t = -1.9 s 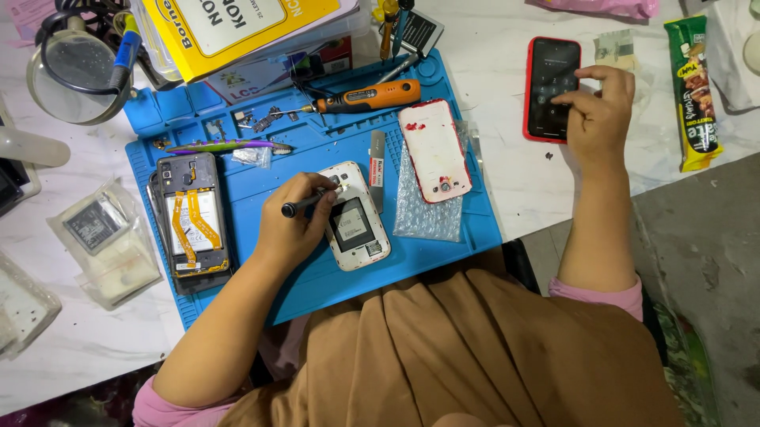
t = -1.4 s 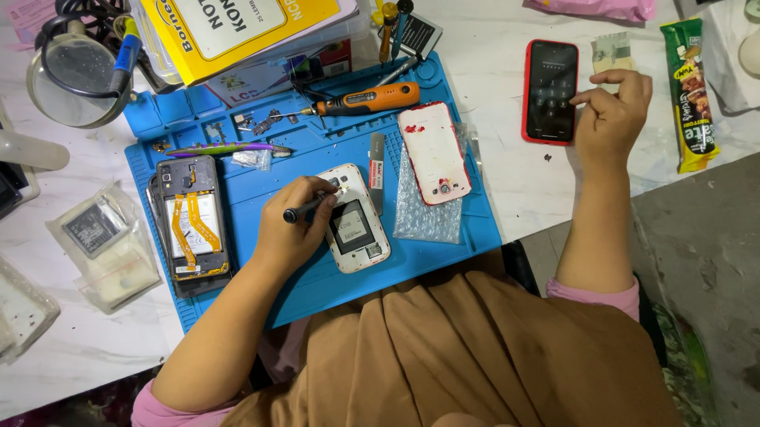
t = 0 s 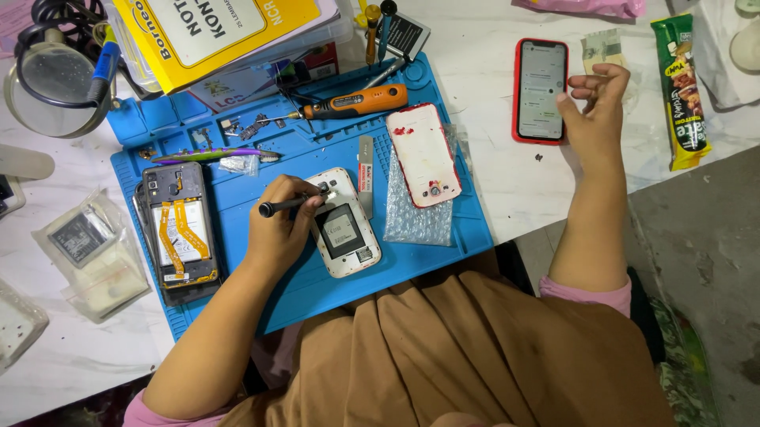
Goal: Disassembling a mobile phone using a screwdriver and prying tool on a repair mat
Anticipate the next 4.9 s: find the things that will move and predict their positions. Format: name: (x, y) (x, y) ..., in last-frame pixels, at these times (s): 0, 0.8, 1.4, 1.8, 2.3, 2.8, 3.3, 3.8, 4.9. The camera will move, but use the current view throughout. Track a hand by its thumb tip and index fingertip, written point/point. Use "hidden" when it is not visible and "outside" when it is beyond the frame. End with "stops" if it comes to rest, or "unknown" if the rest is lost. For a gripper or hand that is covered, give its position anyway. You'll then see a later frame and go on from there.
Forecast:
right hand: (564, 95)/(594, 73) (585, 100)/(576, 87) (594, 97)/(578, 89) (571, 112)/(552, 120) (579, 116)/(560, 133) (589, 103)/(570, 107) (574, 100)/(551, 107) (570, 115)/(588, 83) (573, 120)/(593, 87)

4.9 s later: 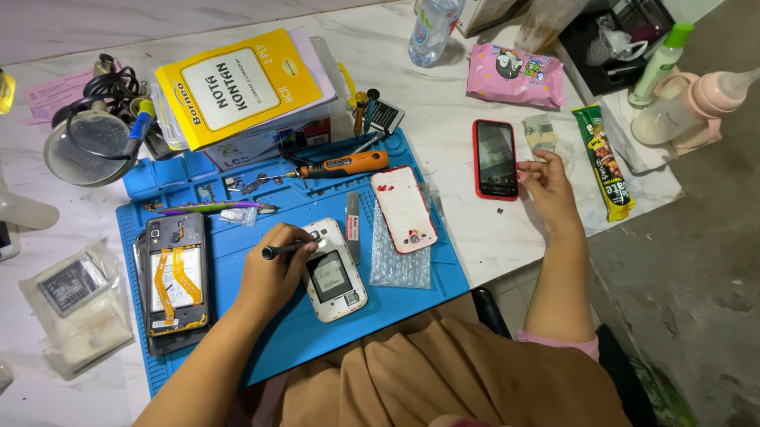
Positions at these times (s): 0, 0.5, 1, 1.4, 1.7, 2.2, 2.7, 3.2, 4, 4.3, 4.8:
smartphone in red case: (495, 159) (495, 159) (495, 159) (495, 159) (495, 159) (495, 159) (495, 159) (496, 157) (571, 116) (558, 99) (467, 34)
right hand: (523, 179)/(535, 153) (471, 189)/(517, 144) (524, 187)/(546, 159) (520, 186)/(547, 156) (526, 183)/(547, 156) (522, 185)/(545, 157) (515, 188)/(546, 155) (476, 190)/(517, 149) (556, 151)/(573, 121) (597, 149)/(571, 95) (459, 80)/(470, 38)

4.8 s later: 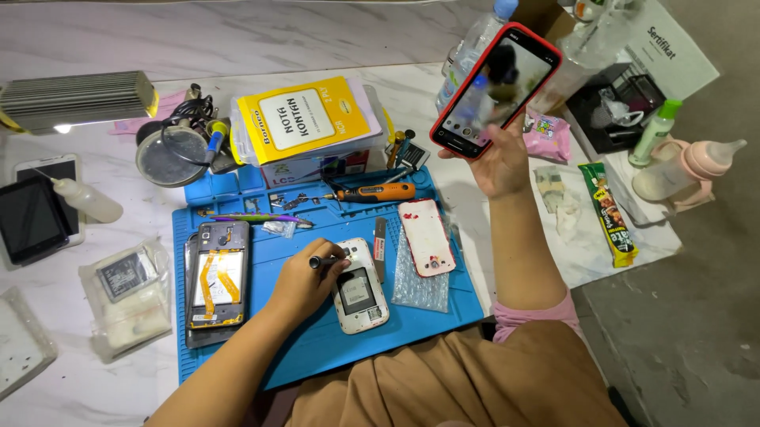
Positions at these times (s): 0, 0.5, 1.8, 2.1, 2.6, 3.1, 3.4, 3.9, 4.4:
smartphone in red case: (496, 91) (470, 73) (413, 60) (413, 59) (426, 48) (364, 56) (378, 62) (390, 59) (387, 57)
right hand: (492, 125)/(503, 93) (466, 88)/(468, 76) (413, 53)/(419, 38) (417, 58)/(419, 40) (455, 8)/(418, 12) outside/(347, 9) (408, 34)/(374, 24) (392, 64)/(392, 26) (378, 75)/(390, 32)

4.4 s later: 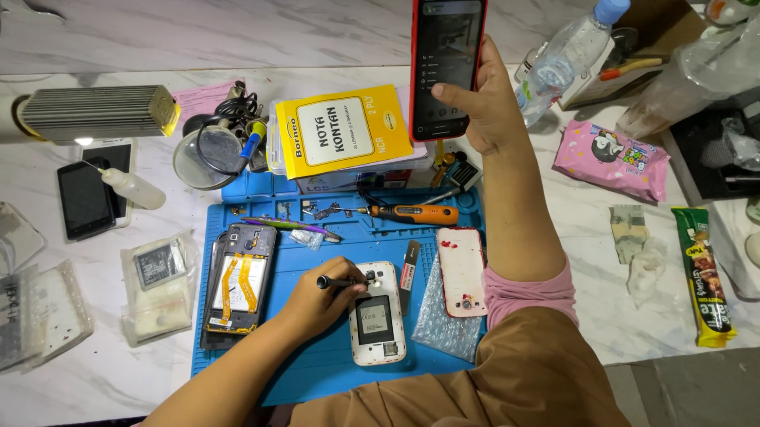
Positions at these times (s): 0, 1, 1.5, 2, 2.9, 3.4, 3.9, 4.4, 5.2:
smartphone in red case: (448, 64) (454, 40) (364, 9) outside (413, 8) (413, 8) (409, 15) (412, 13) (414, 12)
right hand: (431, 89)/(453, 38) (499, 47)/(480, 41) outside outside (422, 38)/outside (419, 52)/outside (409, 52)/outside (427, 28)/outside (458, 15)/outside

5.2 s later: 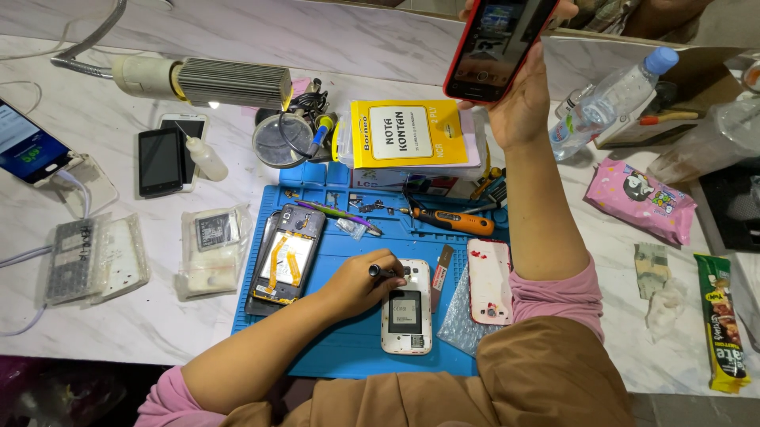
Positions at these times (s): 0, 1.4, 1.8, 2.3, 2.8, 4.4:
smartphone in red case: (499, 42) (506, 31) (513, 26) hidden hidden hidden
black precision screwdriver: (387, 273) (391, 271) (392, 272) (390, 270) (405, 288) (454, 244)
left hand: (402, 281)/(399, 275) (403, 281)/(401, 275) (402, 281)/(401, 275) (401, 280)/(399, 274) (406, 286)/(395, 279) (400, 316)/(400, 314)
right hand: (539, 48)/(486, 20) (560, 37)/outside (572, 26)/outside (578, 47)/(554, 44) (401, 299)/(391, 275) (454, 234)/(465, 225)

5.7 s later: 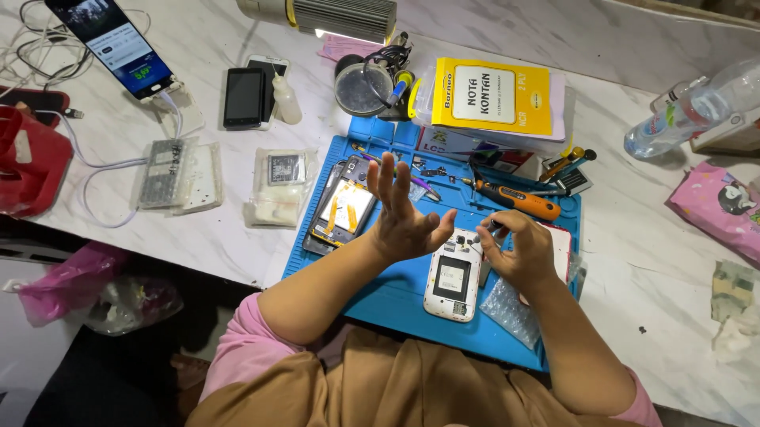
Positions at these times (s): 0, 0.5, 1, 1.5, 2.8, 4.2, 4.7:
black precision screwdriver: (488, 230) (489, 219) (492, 227) (485, 229) (503, 223) hidden hidden
white phone with back removed: (454, 274) (454, 274) (452, 275) (453, 274) (456, 277) (441, 245) (457, 234)
flat metal prying tool with red label: (484, 273) hidden hidden hidden hidden (480, 243) (502, 229)
left hand: (456, 213)/(442, 221) (467, 239)/(484, 211) (468, 241)/(474, 227) (465, 247)/(464, 245) (454, 263)/(467, 234) (435, 232)/(461, 212) (447, 228)/(450, 208)
right hand: (477, 228)/(490, 216) (480, 229)/(495, 205) (483, 227)/(492, 213) (479, 234)/(495, 212) (493, 224)/(513, 210) (489, 243)/(484, 229) (520, 222)/(540, 212)

